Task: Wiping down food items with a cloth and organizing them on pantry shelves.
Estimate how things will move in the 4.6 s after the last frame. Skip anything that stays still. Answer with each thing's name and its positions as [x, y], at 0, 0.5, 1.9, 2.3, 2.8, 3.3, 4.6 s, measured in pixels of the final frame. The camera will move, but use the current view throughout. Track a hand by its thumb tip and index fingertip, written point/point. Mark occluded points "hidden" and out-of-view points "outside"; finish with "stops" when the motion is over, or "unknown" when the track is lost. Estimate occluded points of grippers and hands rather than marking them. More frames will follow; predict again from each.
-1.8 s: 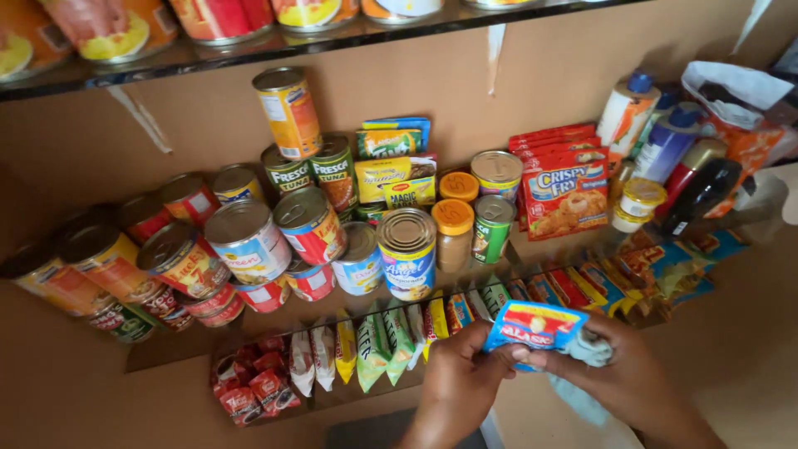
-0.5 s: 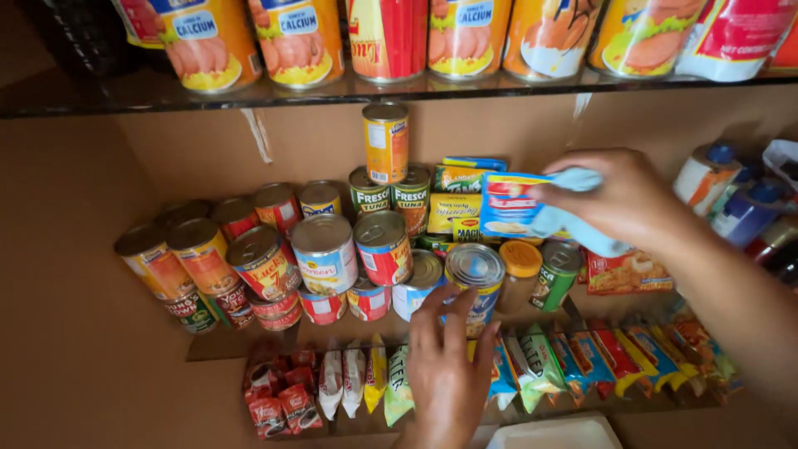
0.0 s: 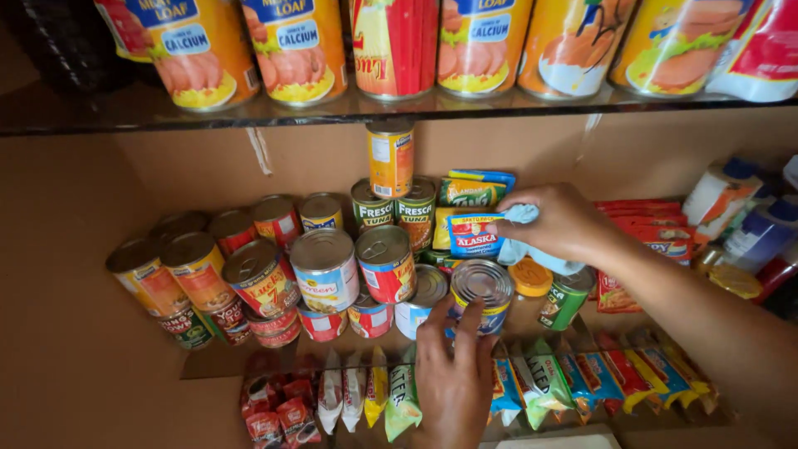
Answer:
blue Alaska milk sachet: [476, 236] [471, 252] stops
light blue cloth: [530, 243] [596, 273] [723, 308] [726, 310] [695, 301] [587, 322] [639, 224]
small green can: [565, 299] [565, 299] [689, 288] [692, 287] [678, 281] stops
blue and yellow Angel milk can: [480, 297] [478, 298] [479, 299] [482, 297] [480, 298] [482, 297] [503, 302]
peanut butter jar with orange lid: [527, 292] [527, 292] [527, 292] [527, 292] [527, 292] [527, 292] [600, 204]
left hand: [491, 337]/[475, 301] [493, 335]/[475, 302] [530, 332]/[526, 304] [530, 332]/[527, 302] [530, 334]/[525, 304] [530, 338]/[520, 308] [518, 340]/[496, 306]
right hand: [494, 230]/[500, 213] [567, 284]/[569, 242] [694, 295]/[732, 271] [690, 304]/[727, 275] [671, 299]/[718, 274] [562, 321]/[585, 273] [601, 208]/[646, 169]

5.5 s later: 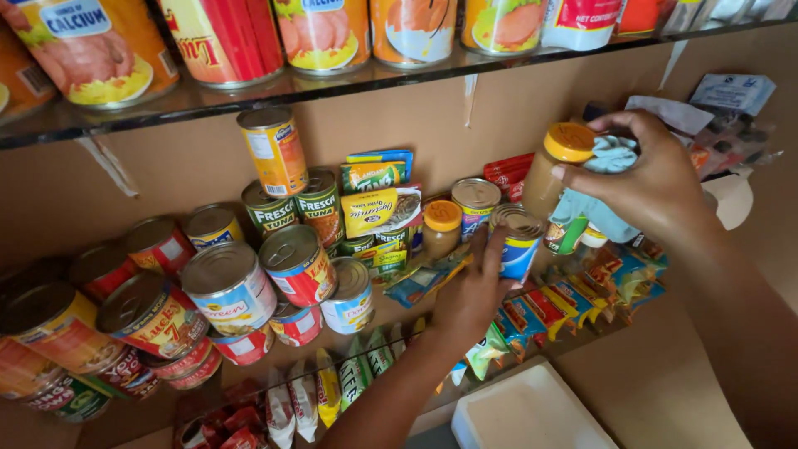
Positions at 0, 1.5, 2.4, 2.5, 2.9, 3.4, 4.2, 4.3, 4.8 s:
light blue cloth: [601, 185] [506, 274] [570, 249] [539, 276] [501, 277] [514, 274] [461, 275] [457, 276] [464, 275]
blue and yellow Angel milk can: [514, 244] [532, 231] [544, 228] [551, 229] stops
peanut butter jar with orange lid: [556, 168] [482, 254] [475, 255] [477, 259] [488, 253] [513, 238] stops
left hand: [519, 285]/[498, 228] [486, 247]/[460, 202] [504, 274]/[470, 217] [501, 272]/[469, 214] [478, 248]/[449, 202] [460, 241]/[444, 210] [520, 378]/[483, 360] [516, 381]/[482, 365] [447, 347]/[426, 336]
right hand: [563, 176]/[598, 129] [486, 272]/[511, 242] [547, 257]/[570, 209] [510, 279]/[535, 227] [476, 278]/[514, 230] [499, 279]/[510, 234] [447, 290]/[440, 254] [443, 292]/[439, 247] [451, 292]/[440, 249]

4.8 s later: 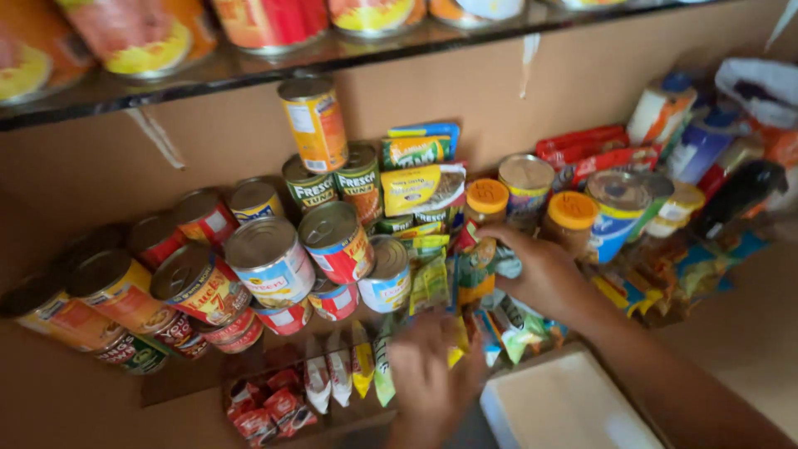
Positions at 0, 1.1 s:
left hand: [483, 340]/[462, 328] [481, 288]/[467, 269]
right hand: [490, 281]/[481, 234] [475, 260]/[494, 225]

